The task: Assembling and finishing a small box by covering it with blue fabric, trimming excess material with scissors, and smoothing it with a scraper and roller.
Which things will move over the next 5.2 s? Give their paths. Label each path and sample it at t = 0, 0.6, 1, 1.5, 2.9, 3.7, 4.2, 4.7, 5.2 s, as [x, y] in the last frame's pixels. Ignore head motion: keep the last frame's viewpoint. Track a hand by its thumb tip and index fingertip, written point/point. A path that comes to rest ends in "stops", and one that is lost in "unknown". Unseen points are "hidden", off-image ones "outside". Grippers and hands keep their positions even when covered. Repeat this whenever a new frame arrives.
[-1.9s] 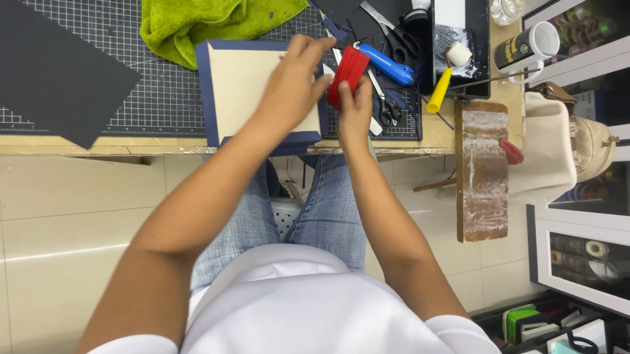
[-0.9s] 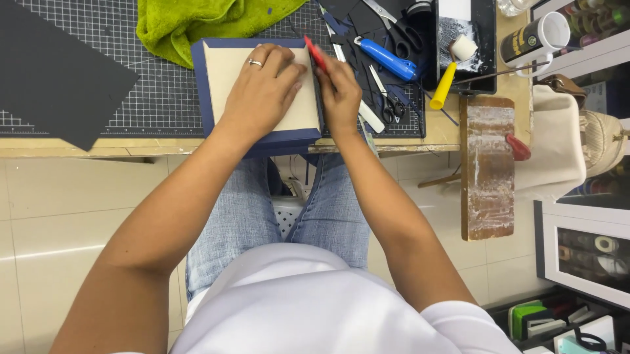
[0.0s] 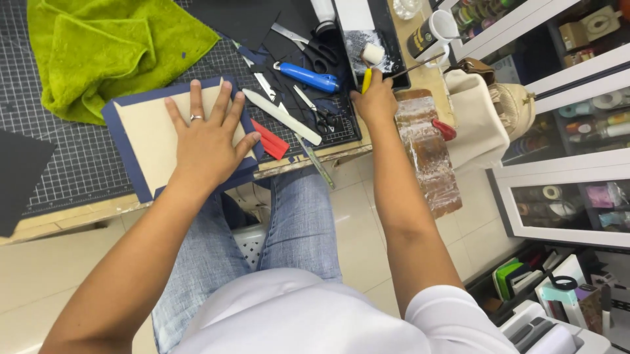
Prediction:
blue fabric-covered box with beige panel: [183, 140] [184, 140] [192, 142] [197, 138] [191, 142] stops
small roller with yellow handle: [369, 71] [381, 55] [342, 88] [250, 119] [247, 138] [272, 187] [266, 169] [277, 174] [340, 111]
left hand: [259, 133]/[241, 96] [261, 134]/[245, 99] [252, 105]/[237, 65] [231, 45]/[242, 61] [226, 37]/[243, 51] [222, 38]/[240, 52] [224, 48]/[238, 52] [225, 45]/[238, 52] [213, 42]/[231, 83]
right hand: [353, 94]/[374, 71] [385, 70]/[383, 58] [353, 117]/[354, 91] [274, 144]/[269, 118] [281, 165]/[278, 138] [310, 209]/[304, 185] [302, 192]/[298, 166] [313, 201]/[309, 174] [355, 131]/[363, 110]

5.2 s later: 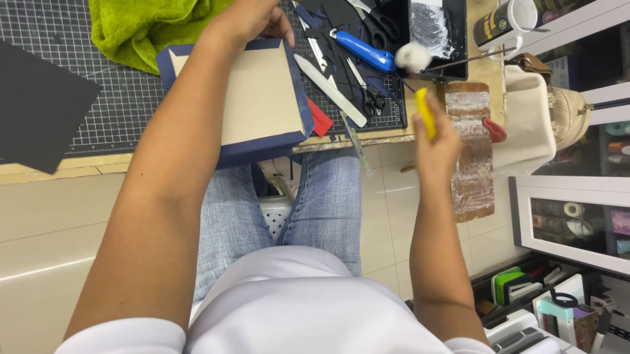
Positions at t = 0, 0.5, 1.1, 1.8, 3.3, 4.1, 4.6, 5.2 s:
blue fabric-covered box with beige panel: [236, 101] [239, 104] [239, 104] [237, 103] [255, 111] [258, 112] [265, 112] [267, 112]
red plastic scraper: [320, 118] [320, 118] [323, 101] [290, 54] [338, 91] [293, 69] [295, 84] [304, 68]
small roller with yellow handle: [420, 93] [439, 46] stops
right hand: [415, 116]/[427, 95] [381, 86]/[386, 81] [320, 118]/[328, 106] [309, 78]/[297, 56] [337, 95]/[343, 84] [330, 84]/[306, 64] [334, 93]/[308, 76] [346, 80]/[319, 62]

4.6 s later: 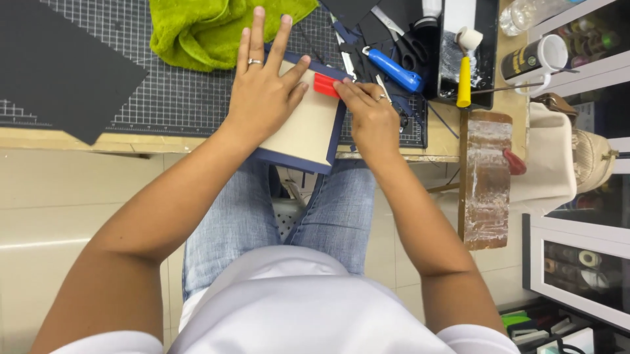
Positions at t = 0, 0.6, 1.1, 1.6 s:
red plastic scraper: [328, 85] [340, 71] [313, 61] [293, 65]
left hand: [307, 83]/[308, 61] [304, 83]/[305, 63] [308, 130]/[302, 103] [310, 128]/[303, 106]
right hand: [359, 102]/[337, 83] [371, 91]/[349, 71] [345, 79]/[328, 55] [319, 80]/[303, 67]

